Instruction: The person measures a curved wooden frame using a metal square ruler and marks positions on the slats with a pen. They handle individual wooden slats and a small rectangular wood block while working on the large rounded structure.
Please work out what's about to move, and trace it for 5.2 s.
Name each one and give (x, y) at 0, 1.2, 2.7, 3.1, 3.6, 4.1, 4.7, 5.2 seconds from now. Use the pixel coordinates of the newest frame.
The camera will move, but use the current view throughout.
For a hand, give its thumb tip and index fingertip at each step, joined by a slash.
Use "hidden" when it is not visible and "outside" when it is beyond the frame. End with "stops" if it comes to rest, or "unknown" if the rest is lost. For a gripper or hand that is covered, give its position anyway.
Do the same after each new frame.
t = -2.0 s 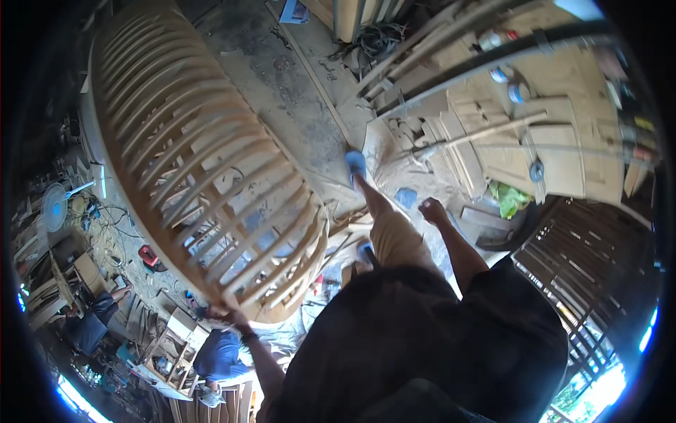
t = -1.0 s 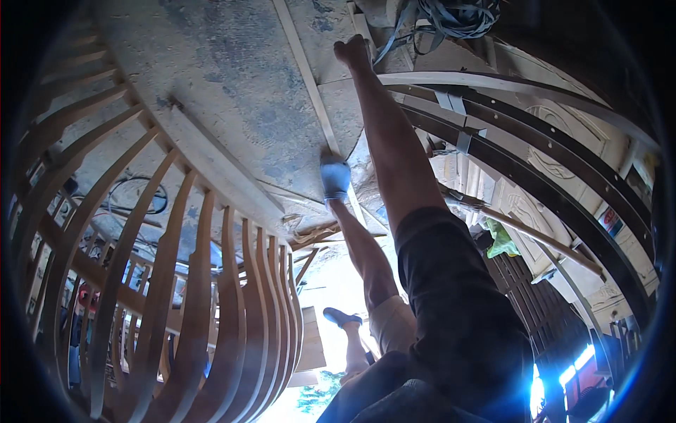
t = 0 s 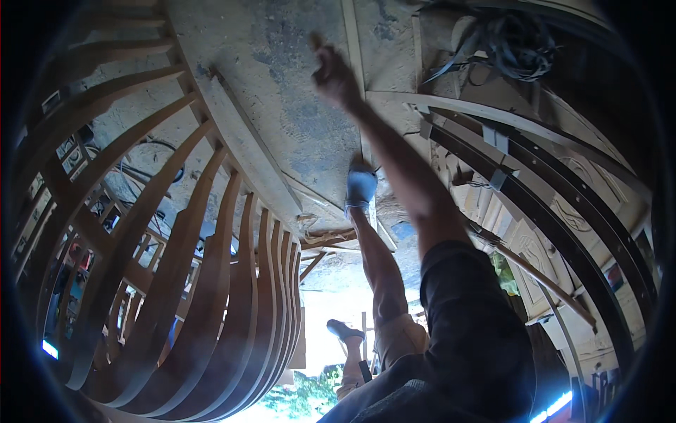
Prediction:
short wooden slat: (318, 48) (452, 311) (458, 341) (469, 321) (477, 326) (486, 332) (385, 415) (326, 381)
right hand: (318, 68)/(318, 49) (441, 318)/(454, 305) (458, 341)/(454, 343) (468, 325)/(465, 324) (470, 332)/(468, 331) (498, 338)/(499, 330) outside (306, 378)/(306, 373)

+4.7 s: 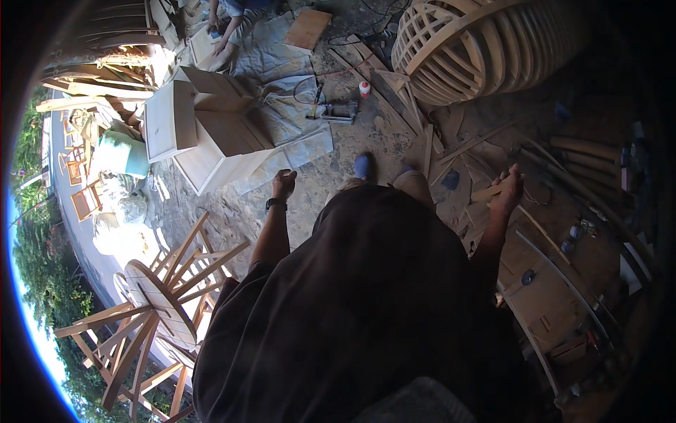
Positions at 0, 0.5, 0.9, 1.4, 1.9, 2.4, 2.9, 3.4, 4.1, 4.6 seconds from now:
short wooden slat: (489, 192) (410, 127) (375, 131) (338, 129) (339, 130) (338, 135) (333, 123) (336, 141) (334, 148) (340, 115)
pneumatic nail gun with red hose: (335, 111) (335, 111) (335, 111) (347, 120) (347, 71) (359, 74) stops
wooden box stool: (307, 29) (307, 29) (307, 29) (307, 29) (307, 29) (308, 34) (303, 37) (313, 60) (318, 64) (315, 79)
left hand: (294, 171)/(289, 171) (321, 137)/(315, 134) (343, 108)/(341, 105) (341, 117)/(343, 114) (345, 80)/(342, 74) (316, 51)/(307, 44) (305, 49)/(302, 49) (303, 80)/(296, 79) (306, 63)/(302, 63) (303, 93)/(292, 90)
right hand: (516, 167)/(511, 172) (398, 102)/(403, 103) (370, 117)/(374, 117) (336, 130)/(342, 130) (336, 131)/(342, 131) (337, 137)/(339, 137) (330, 124)/(335, 124) (337, 144)/(334, 142) (335, 154)/(332, 149) (337, 116)/(341, 112)

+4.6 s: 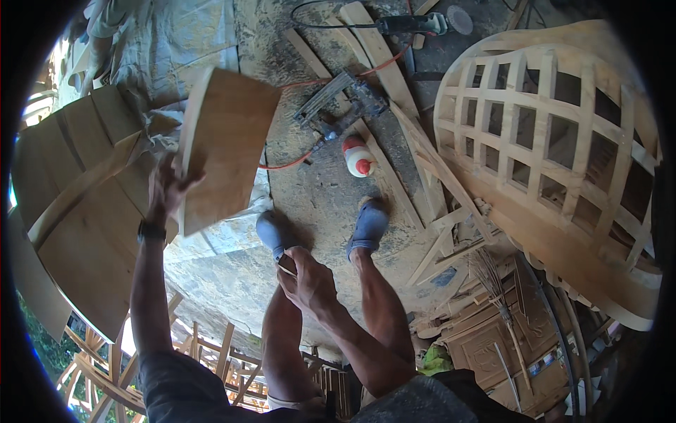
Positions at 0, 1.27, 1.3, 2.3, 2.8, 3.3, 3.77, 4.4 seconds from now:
short wooden slat: (287, 265) (328, 303) (335, 303) (451, 356) (514, 311) (579, 329) (610, 302) (610, 276)
left hand: (202, 175)/(180, 158) (255, 241)/(251, 227) (255, 235)/(251, 220) (301, 219)/(308, 206) (268, 229)/(278, 221) outside (421, 386)/(441, 375) (400, 394)/(420, 385)
right hand: (280, 270)/(291, 256) (319, 309)/(328, 273) (325, 312)/(337, 276) (435, 371)/(452, 350) (524, 320)/(542, 310) (585, 349)/(600, 330) (621, 322)/(627, 308) (624, 292)/(632, 286)

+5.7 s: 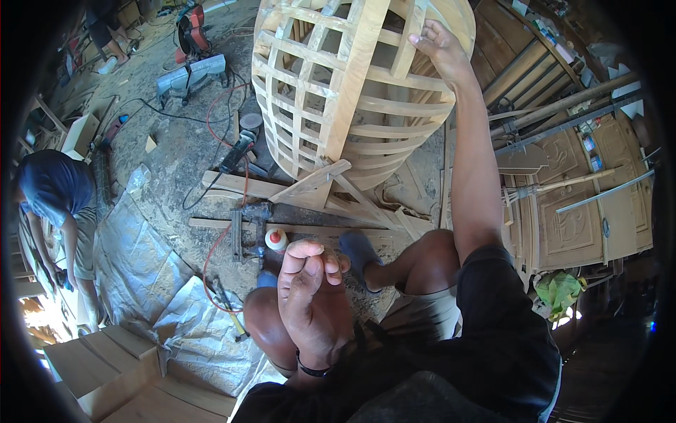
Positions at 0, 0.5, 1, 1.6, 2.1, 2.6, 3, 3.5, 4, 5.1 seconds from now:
short wooden slat: (410, 40) (410, 37) (426, 23) (426, 7) (423, 6) (422, 2) (415, 4) (415, 1) (415, 0) (413, 6)
left hand: (308, 264)/(313, 244) (313, 264)/(313, 243) (303, 264)/(308, 244) (301, 260)/(304, 242) (298, 264)/(302, 246) (296, 267)/(299, 248) (295, 266)/(298, 250) (297, 267)/(298, 250) (296, 268)/(298, 251) (279, 270)/(282, 253)
right hand: (409, 37)/(410, 25) (412, 38)/(413, 24) (428, 19)/(428, 11) (426, 13)/(431, 12) (422, 23)/(431, 11) (414, 33)/(420, 17) (405, 36)/(413, 17) (401, 34)/(405, 22) (403, 34)/(401, 27) (408, 30)/(403, 27)

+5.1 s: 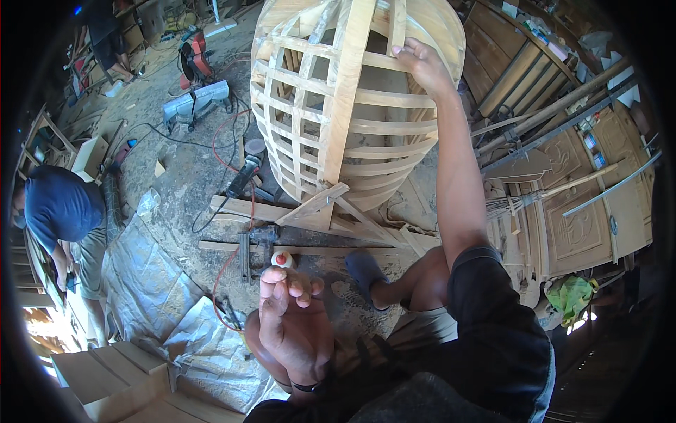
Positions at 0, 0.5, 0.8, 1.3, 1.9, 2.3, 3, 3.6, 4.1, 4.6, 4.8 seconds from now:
short wooden slat: (397, 23) (395, 24) (395, 27) (394, 29) hidden hidden (391, 46) (393, 32) (396, 20) (401, 20) (401, 19)
left hand: (274, 290)/(276, 275) (257, 289)/(256, 274) (261, 292)/(261, 275) (268, 286)/(267, 270) (252, 305)/(249, 277) (259, 303)/(255, 276) (264, 296)/(261, 282) (271, 292)/(267, 272) (280, 296)/(278, 271) (275, 302)/(274, 280) (274, 303)/(277, 283)

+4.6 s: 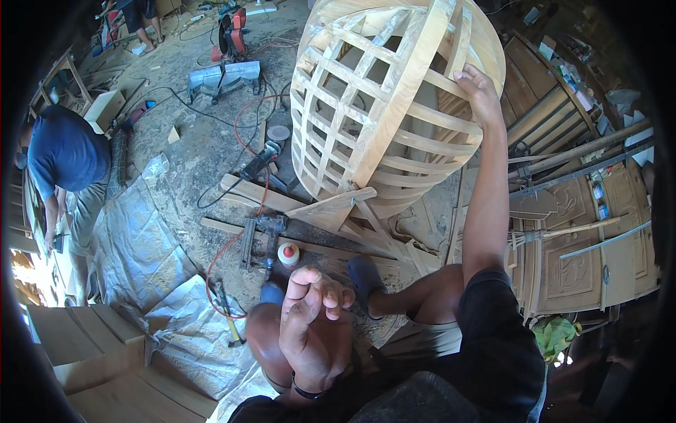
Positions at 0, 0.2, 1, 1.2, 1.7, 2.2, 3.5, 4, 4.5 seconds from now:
short wooden slat: (459, 44) (459, 44) (462, 48) (462, 48) (458, 50) (459, 52) (465, 63) (473, 74) hidden
left hand: (310, 297)/(311, 274) (308, 298)/(314, 278) (305, 279)/(310, 257) (307, 277)/(311, 255) (307, 281)/(308, 263) (286, 274)/(302, 273) (290, 201)/(290, 195) (289, 195)/(288, 188) (299, 194)/(292, 180)
right hand: (455, 73)/(448, 67) (456, 72)/(450, 66) (460, 74)/(454, 66) (460, 76)/(454, 68) (455, 75)/(448, 69) (466, 69)/(469, 63) (492, 78)/(486, 73) stops

